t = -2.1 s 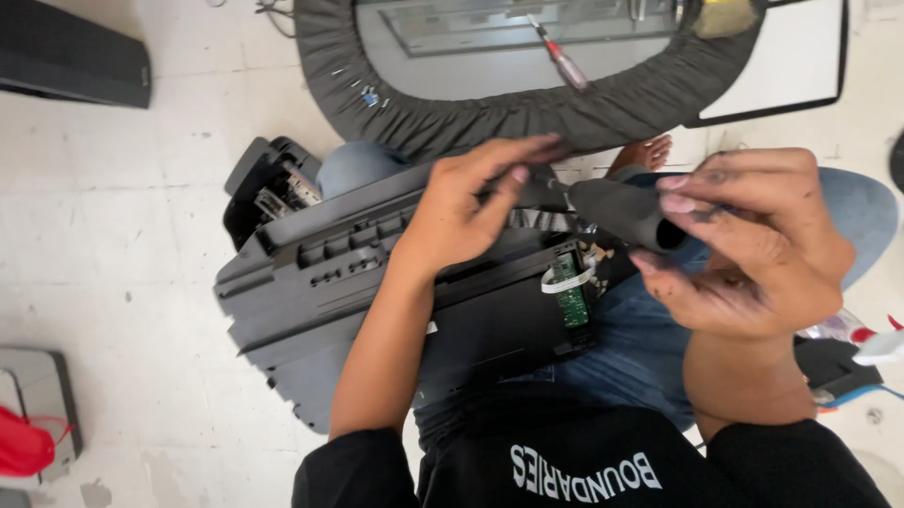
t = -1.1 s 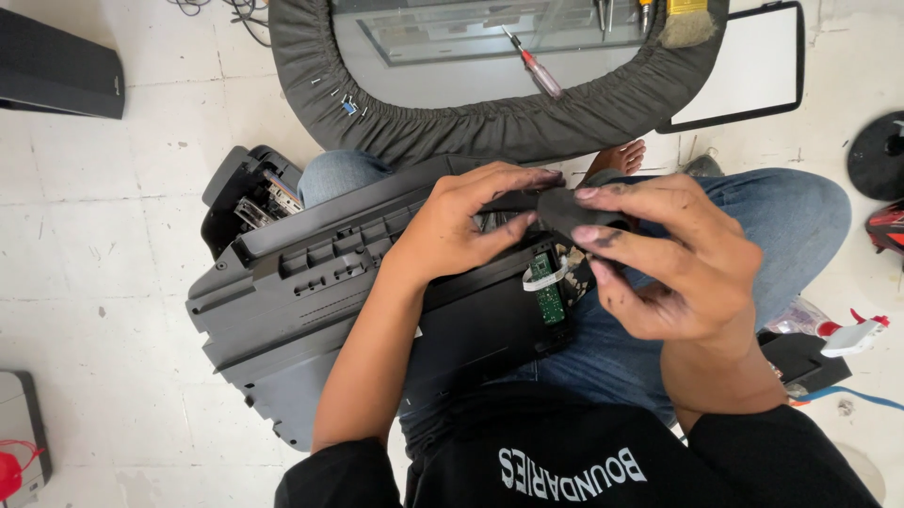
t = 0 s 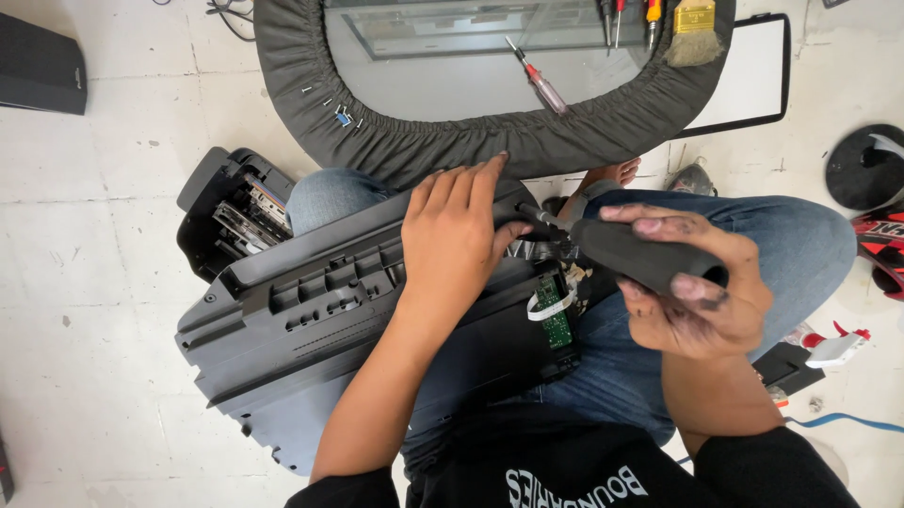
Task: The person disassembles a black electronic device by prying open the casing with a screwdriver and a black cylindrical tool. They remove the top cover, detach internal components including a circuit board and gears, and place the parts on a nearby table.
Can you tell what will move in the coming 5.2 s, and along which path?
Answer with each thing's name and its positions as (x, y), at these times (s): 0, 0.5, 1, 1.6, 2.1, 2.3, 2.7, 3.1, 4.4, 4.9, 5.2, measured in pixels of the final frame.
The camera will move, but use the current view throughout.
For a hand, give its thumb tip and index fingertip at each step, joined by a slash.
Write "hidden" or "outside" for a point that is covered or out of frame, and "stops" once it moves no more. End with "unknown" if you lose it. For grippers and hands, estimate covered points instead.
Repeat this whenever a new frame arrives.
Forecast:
black-handled screwdriver: (629, 250) (604, 247) (586, 270) (584, 268) (592, 258) (586, 256) (578, 266) (588, 260) (607, 246) (662, 216) (637, 225)
black printer scanner assembly: (381, 322) (377, 328) (375, 331) (379, 329) (375, 331) (374, 331) (374, 331) (377, 330) (384, 325) (385, 307) (383, 302)
left hand: (522, 227)/(497, 155) (516, 219)/(491, 155) (513, 221)/(495, 161) (512, 218)/(493, 161) (512, 214)/(503, 193) (510, 214)/(502, 194) (509, 214)/(502, 194) (510, 215)/(507, 187) (519, 214)/(512, 195) (529, 215)/(509, 166) (527, 213)/(507, 167)
right hand: (625, 283)/(679, 285) (598, 277)/(628, 284) (572, 293)/(577, 309) (573, 309)/(613, 296) (596, 288)/(613, 272) (593, 291)/(603, 271) (584, 313)/(616, 272) (605, 304)/(626, 270) (604, 270)/(648, 239) (667, 245)/(759, 206) (637, 265)/(715, 230)

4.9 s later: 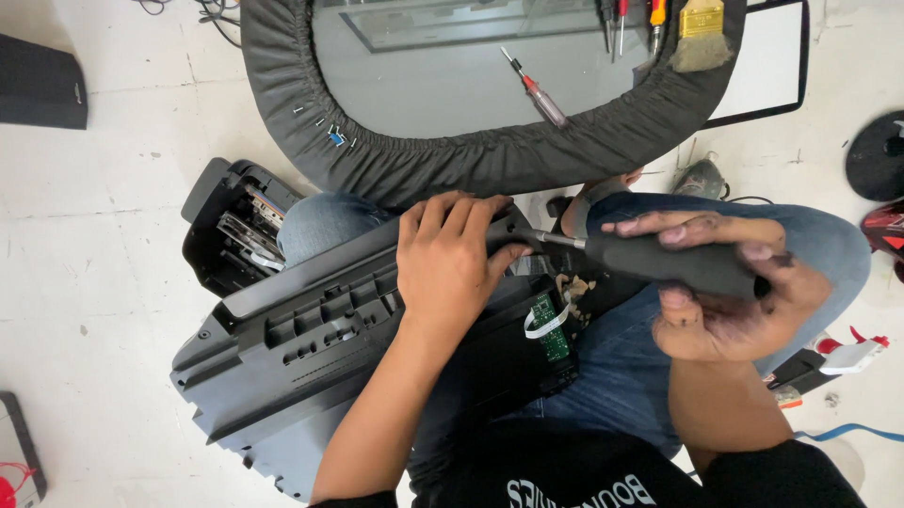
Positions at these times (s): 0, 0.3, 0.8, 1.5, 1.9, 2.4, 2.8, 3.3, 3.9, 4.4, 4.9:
black-handled screwdriver: (657, 260) (630, 270) (593, 289) (584, 298) (585, 288) (589, 310) (590, 299) (583, 283) (585, 290) (589, 276) (582, 277)
black printer scanner assembly: (376, 347) (373, 343) (368, 344) (369, 352) (368, 365) (387, 393) (381, 384) (381, 382) (384, 399) stops
left hand: (522, 244)/(498, 197) (519, 242)/(496, 198) (509, 246)/(495, 200) (508, 248)/(496, 204) (512, 249)/(496, 207) (452, 279)/(383, 224) (440, 276)/(396, 234) (438, 275)/(398, 236) (472, 295)/(434, 242) (459, 287)/(422, 241) (455, 286)/(420, 239)
right hand: (663, 285)/(758, 261) (632, 309)/(712, 283) (581, 341)/(618, 328) (571, 342)/(595, 331) (578, 348)/(596, 320) (592, 349)/(616, 295) (601, 321)/(620, 274) (595, 282)/(616, 260) (594, 299)/(603, 274) (594, 278)/(621, 251) (597, 297)/(617, 264)

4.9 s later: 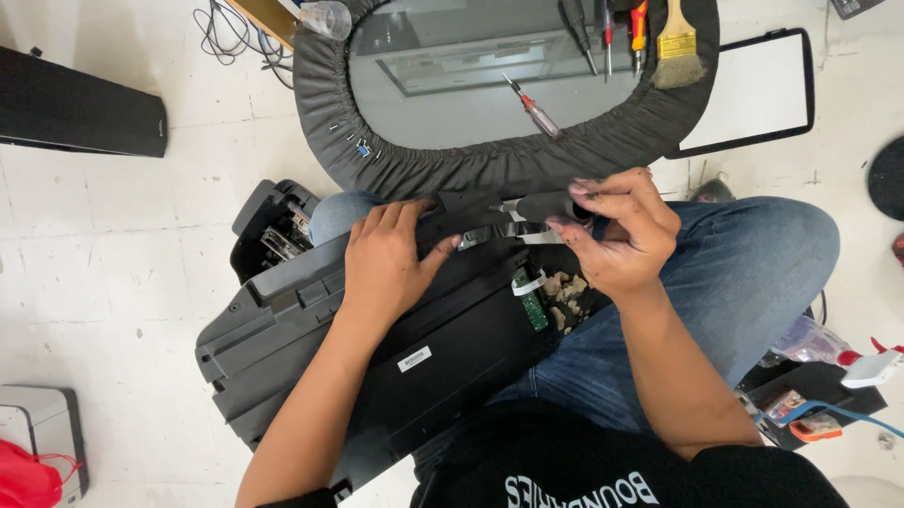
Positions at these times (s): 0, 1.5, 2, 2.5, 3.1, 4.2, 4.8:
left hand: (453, 243)/(425, 205) (437, 255)/(413, 215) (435, 259)/(408, 221) (438, 259)/(411, 222) (438, 260)/(411, 224) stops
right hand: (555, 221)/(573, 197) (553, 208)/(567, 190) (570, 207)/(585, 170) (571, 208)/(585, 180) (582, 201)/(584, 184) (580, 208)/(593, 193) (572, 215)/(585, 193)

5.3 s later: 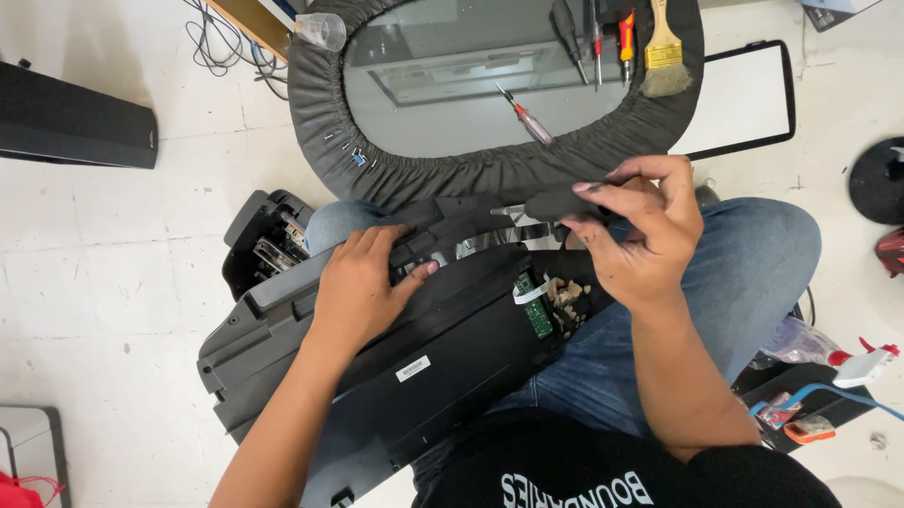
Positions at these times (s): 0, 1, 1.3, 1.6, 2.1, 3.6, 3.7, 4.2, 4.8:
black-handled screwdriver: (554, 206) (548, 212) (546, 215) (526, 222) (528, 226) (523, 205) (517, 201) (500, 218) (554, 187)
left hand: (430, 268)/(404, 229) (437, 301)/(422, 250) (433, 282)/(408, 255) (428, 232)/(419, 241) (478, 225)/(493, 200) (505, 221)/(493, 204) (506, 220)/(486, 201) (501, 221)/(478, 209) (465, 201)/(476, 179)
right hand: (574, 209)/(582, 188) (573, 211)/(582, 191) (581, 214)/(574, 195) (538, 214)/(566, 174) (536, 209)/(522, 159) (513, 235)/(524, 162) (522, 236)/(516, 176) (484, 240)/(479, 194) (540, 207)/(551, 157)

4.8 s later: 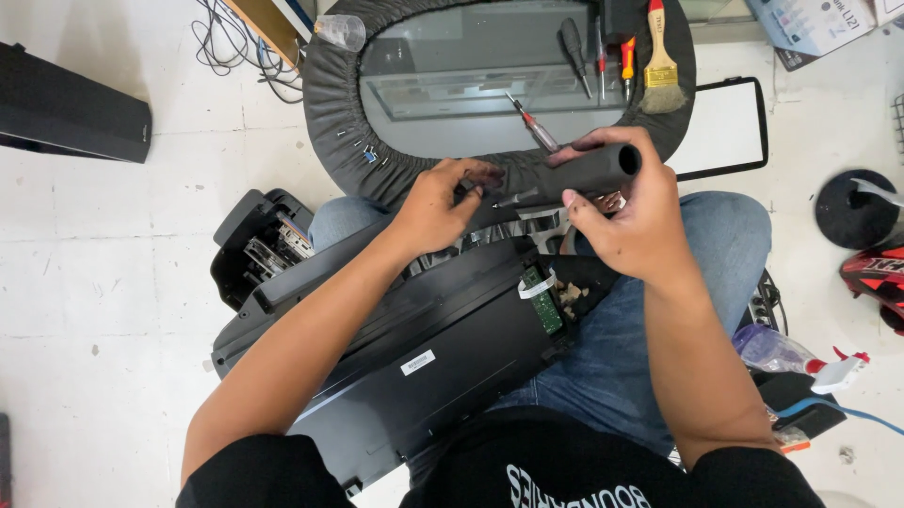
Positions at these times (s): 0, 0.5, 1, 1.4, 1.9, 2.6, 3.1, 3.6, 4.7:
black-handled screwdriver: (579, 175) (623, 161) (576, 121) (465, 150) (454, 88) (581, 134) (572, 215) (563, 214) (545, 244)
black printer scanner assembly: (401, 340) (401, 341) (400, 342) (389, 338) (375, 343) (390, 350) (393, 349) stops
small silver screw: hidden (498, 193) (481, 188) hidden hidden (449, 101) stops
left hand: (481, 192)/(493, 171) (498, 202)/(494, 181) (490, 195)/(474, 159) (460, 182)/(441, 165) (428, 205)/(418, 179) (437, 216)/(420, 189) (447, 211)/(426, 186) stops
right hand: (565, 193)/(579, 146) (601, 171)/(629, 128) (536, 153)/(553, 141) (468, 176)/(472, 154) (459, 117)/(463, 90) (626, 106)/(564, 108) (616, 221)/(552, 211) (599, 220)/(542, 215) (532, 261)/(534, 215)

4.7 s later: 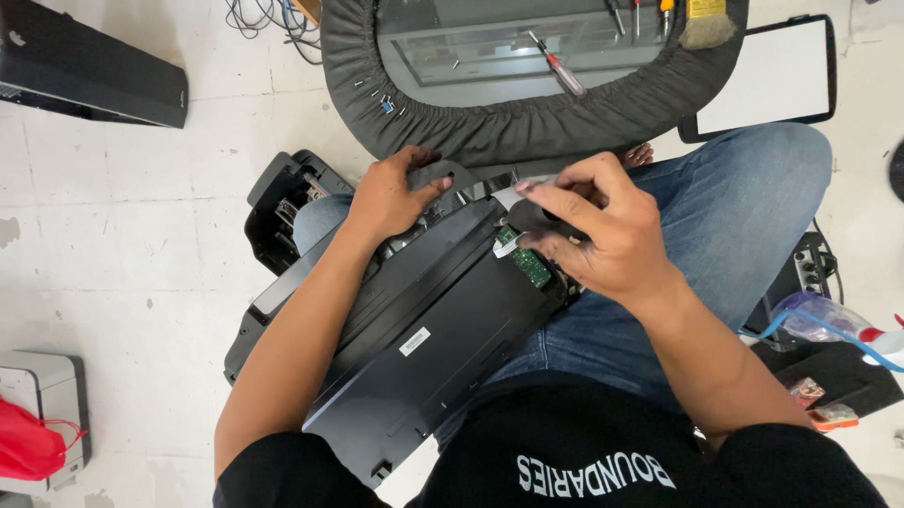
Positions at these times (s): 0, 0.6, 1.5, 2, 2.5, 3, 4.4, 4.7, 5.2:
black-handled screwdriver: (534, 217) (536, 218) (539, 215) (547, 227) (552, 223) (550, 224) (536, 238) (542, 238) (604, 206)
left hand: (449, 182)/(431, 157) (447, 181)/(432, 158) (454, 182)/(439, 157) (453, 181)/(440, 156) (457, 182)/(444, 154) (489, 193)/(492, 163) (508, 240)/(518, 221) (530, 233)/(506, 206) (502, 205)/(521, 181)
right hand: (518, 235)/(524, 186) (560, 233)/(547, 198) (551, 237)/(552, 184) (578, 242)/(542, 208) (596, 234)/(550, 234) (551, 255)/(540, 166) (540, 247)/(529, 204) (515, 265)/(513, 207) (559, 221)/(577, 186)

